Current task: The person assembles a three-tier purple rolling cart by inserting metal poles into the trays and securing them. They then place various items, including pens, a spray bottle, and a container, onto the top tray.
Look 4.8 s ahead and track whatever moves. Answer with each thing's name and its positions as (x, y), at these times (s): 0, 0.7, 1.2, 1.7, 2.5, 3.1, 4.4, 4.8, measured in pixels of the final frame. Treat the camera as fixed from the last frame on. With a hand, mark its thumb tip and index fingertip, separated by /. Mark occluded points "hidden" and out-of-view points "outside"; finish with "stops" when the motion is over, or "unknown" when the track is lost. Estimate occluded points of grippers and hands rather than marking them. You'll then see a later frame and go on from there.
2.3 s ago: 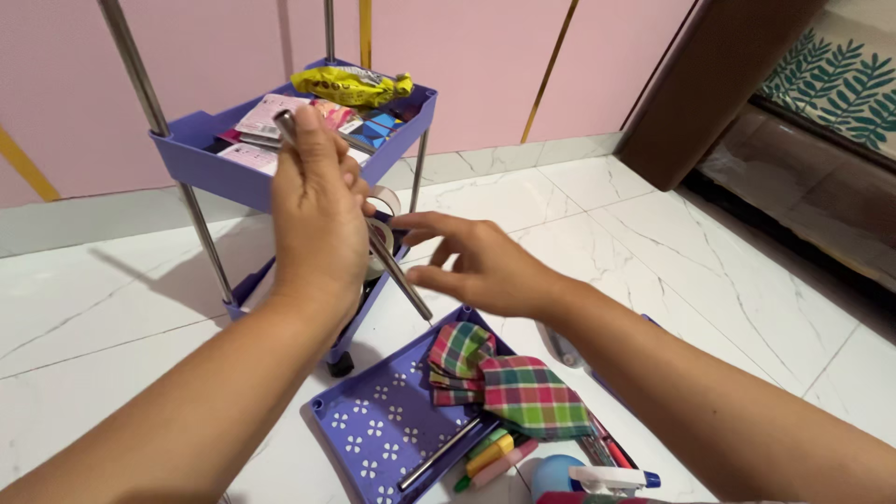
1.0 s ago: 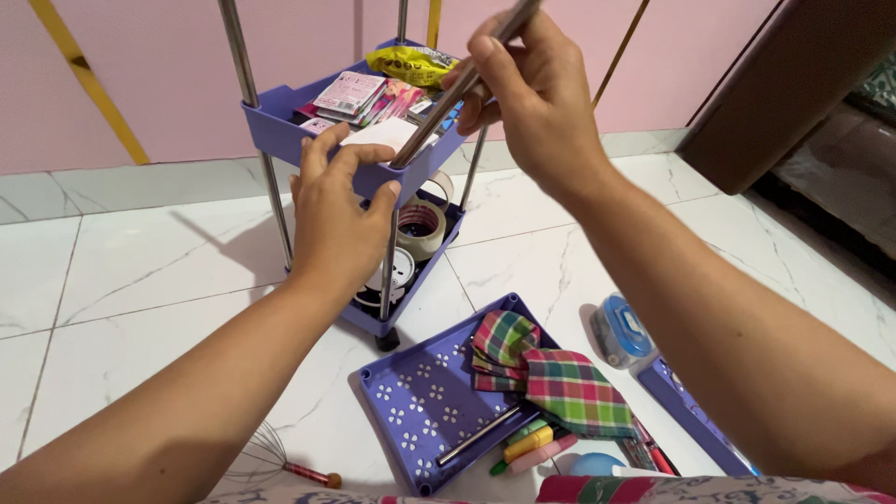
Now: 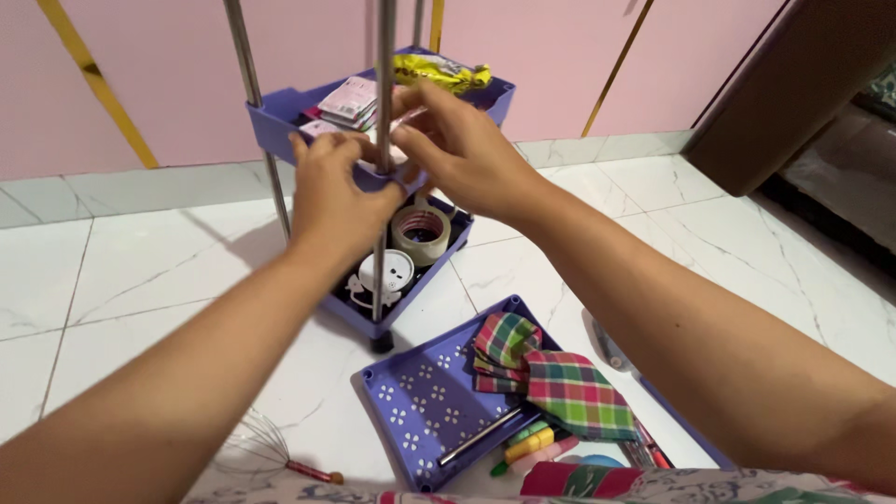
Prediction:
purple rolling cart: (381, 189) (410, 181) (410, 181) (410, 181) (410, 181) (410, 181) (410, 181) (409, 173)
metal pole: (385, 77) (283, 66) stops
metal pole: (484, 433) (484, 433) (490, 397) (514, 303) (549, 194) (599, 133) (588, 136) (681, 65)
pink and green plaid cloth: (549, 379) (533, 350) (553, 369) (489, 312) (608, 272) (554, 280) (561, 370) (561, 370)
left hand: (403, 183)/(378, 175) (373, 255)/(305, 215) (443, 434)/(445, 419) (479, 320)/(469, 345) (478, 253)/(470, 283) (570, 165)/(563, 180) (553, 113)/(546, 110) (493, 211)/(494, 164)
right hand: (401, 127)/(395, 115) (536, 384)/(502, 332) (546, 376)/(544, 354) (494, 339)/(497, 306) (644, 224)/(600, 229) (555, 194)/(543, 191) (539, 216)/(534, 205) (640, 72)/(636, 74)

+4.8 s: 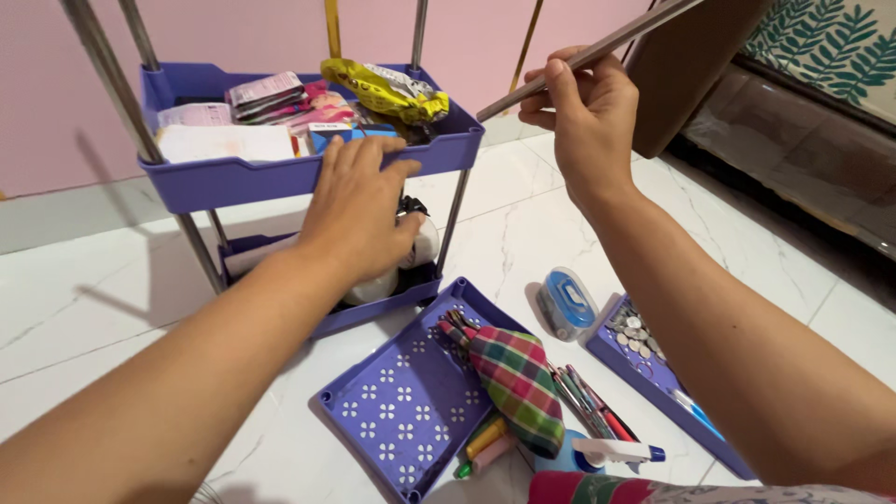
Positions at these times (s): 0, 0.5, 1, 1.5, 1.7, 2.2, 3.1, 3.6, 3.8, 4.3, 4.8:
metal pole: (595, 53) (539, 62) (496, 55) (485, 22) (493, 19) (489, 55) (494, 39) (496, 39) (483, 80) stops
pink and green plaid cloth: (511, 375) (511, 375) (511, 375) (511, 375) (511, 375) (511, 375) (511, 375) (511, 375) (511, 375) (509, 388) (581, 367)
empty purple perforated tray: (420, 392) (420, 392) (420, 392) (420, 392) (420, 392) (420, 392) (420, 392) (420, 392) (420, 392) (420, 392) (438, 365)
left hand: (418, 223)/(412, 170) (420, 230)/(414, 177) (419, 232)/(414, 182) (486, 135)/(467, 95) (473, 125)/(471, 116) (480, 140)/(481, 130) (477, 138)/(476, 133) (470, 150)/(474, 138) (488, 171)/(492, 119) (360, 378)/(339, 413) (357, 410)/(345, 435)
right hand: (554, 61)/(550, 62) (517, 63)/(519, 63) (486, 56)/(487, 56) (480, 58)/(486, 62) (492, 67)/(488, 62) outside outside/(525, 8) outside/(501, 18) (501, 87)/(513, 80) (511, 364)/(485, 343) (574, 320)/(552, 304)

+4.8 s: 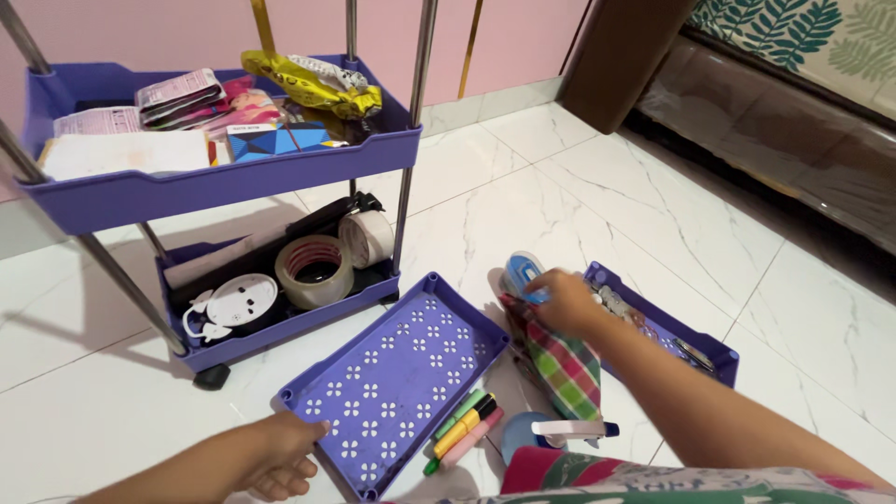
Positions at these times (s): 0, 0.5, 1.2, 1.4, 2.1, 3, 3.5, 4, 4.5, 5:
pink and green plaid cloth: (560, 357) (582, 376) hidden hidden hidden hidden hidden hidden hidden hidden
empty purple perforated tray: (396, 385) (432, 324) outside outside outside outside outside outside outside hidden
left hand: (325, 426)/(314, 453) (344, 344)/(341, 361) outside outside unknown
right hand: (549, 308)/(526, 292) (536, 296)/(529, 291) outside outside outside outside outside outside outside outside

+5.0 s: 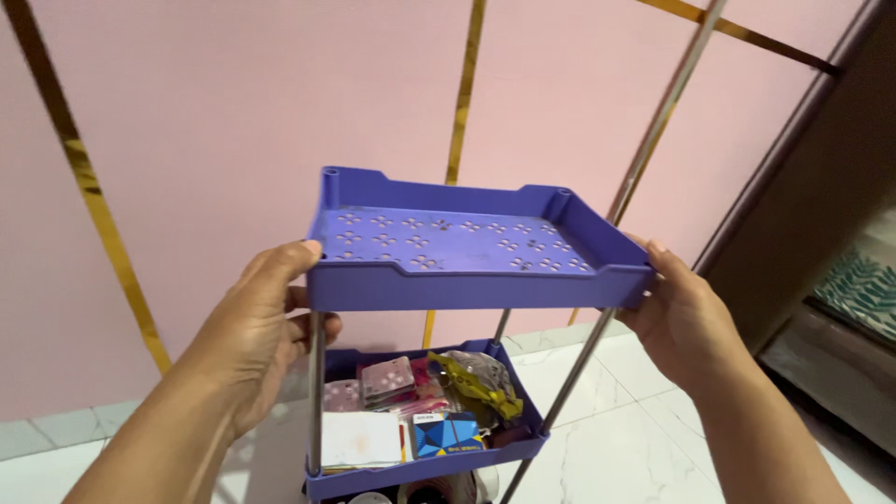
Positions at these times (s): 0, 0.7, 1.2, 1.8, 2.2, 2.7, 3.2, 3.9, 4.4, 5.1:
purple rolling cart: (417, 427) (435, 443) (435, 443) (435, 443) (435, 443) (435, 443) (435, 443) (435, 443) (435, 443) (402, 423)
metal pole: (577, 370) (577, 370) (600, 382) (610, 373) (608, 371) (605, 374) (602, 378) (603, 386) (582, 373) (582, 373)
empty purple perforated tray: (465, 245) (470, 241) (468, 261) (490, 265) (496, 252) (491, 257) (493, 260) (500, 260) (498, 258) (467, 242)
left hand: (314, 240)/(325, 255) (300, 225)/(253, 210) (673, 281)/(672, 250) (677, 269)/(679, 248) (679, 278)/(682, 260) (678, 277)/(677, 261) (679, 281)/(677, 264) (669, 299)/(665, 261) (638, 318)/(647, 268) (623, 303)/(594, 293)
right hand: (658, 245)/(606, 247) (685, 262)/(633, 256) (625, 327)/(617, 308) (629, 323)/(617, 300) (630, 322)/(617, 298) (628, 324)/(619, 295) (629, 321)/(608, 309) (639, 322)/(617, 319) (660, 317)/(634, 299) (645, 240)/(595, 236)

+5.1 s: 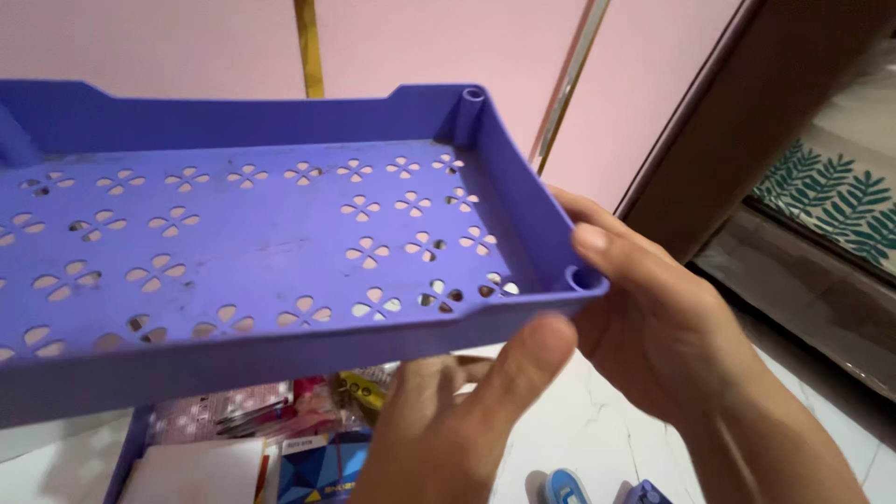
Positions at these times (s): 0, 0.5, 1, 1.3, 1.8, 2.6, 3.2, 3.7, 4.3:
purple rolling cart: (287, 445) (271, 447) (253, 459) (247, 457) (217, 477) outside outside outside outside
empty purple perforated tray: (266, 245) (269, 256) (256, 270) (246, 274) (247, 261) outside outside outside outside
left hand: (550, 347)/(510, 298) (511, 289)/(506, 250) (497, 294)/(492, 234) (497, 293)/(506, 240) (361, 455)/(369, 390) outside outside outside outside
right hand: (591, 230)/(511, 203) (552, 232)/(495, 217) (564, 229)/(500, 222) (553, 234)/(491, 233) (559, 223)/(548, 165) unknown

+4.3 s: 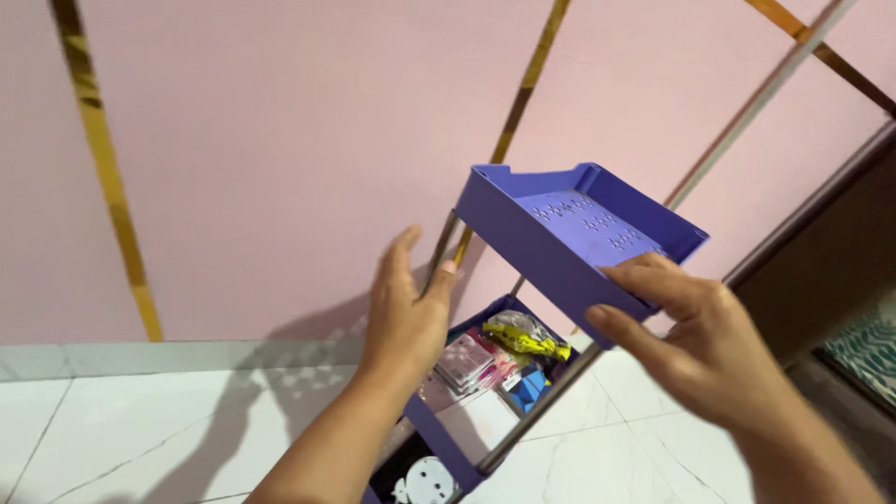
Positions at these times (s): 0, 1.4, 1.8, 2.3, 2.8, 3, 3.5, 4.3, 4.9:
purple rolling cart: (476, 392) (423, 411) (419, 405) (419, 405) (425, 390) (423, 393) (442, 347) (435, 357) (442, 357)
empty purple perforated tray: (577, 238) (536, 255) (535, 250) (533, 255) (547, 244) (539, 255) (545, 240) (549, 276) (559, 251)
left hand: (448, 255)/(420, 227) (517, 365)/(539, 350) (515, 363)/(540, 350) (513, 368)/(535, 353) (541, 269)/(489, 252) (536, 269)/(491, 254) (497, 324)/(508, 358) (528, 313)/(547, 318) (509, 311)/(518, 325)
right hand: (593, 321)/(583, 291) (563, 343)/(575, 296) (569, 345)/(581, 301) (567, 349)/(580, 304) (557, 349)/(565, 298) (547, 353)/(551, 301) (533, 357)/(561, 308) (554, 467)/(584, 412) (562, 381)/(592, 348)

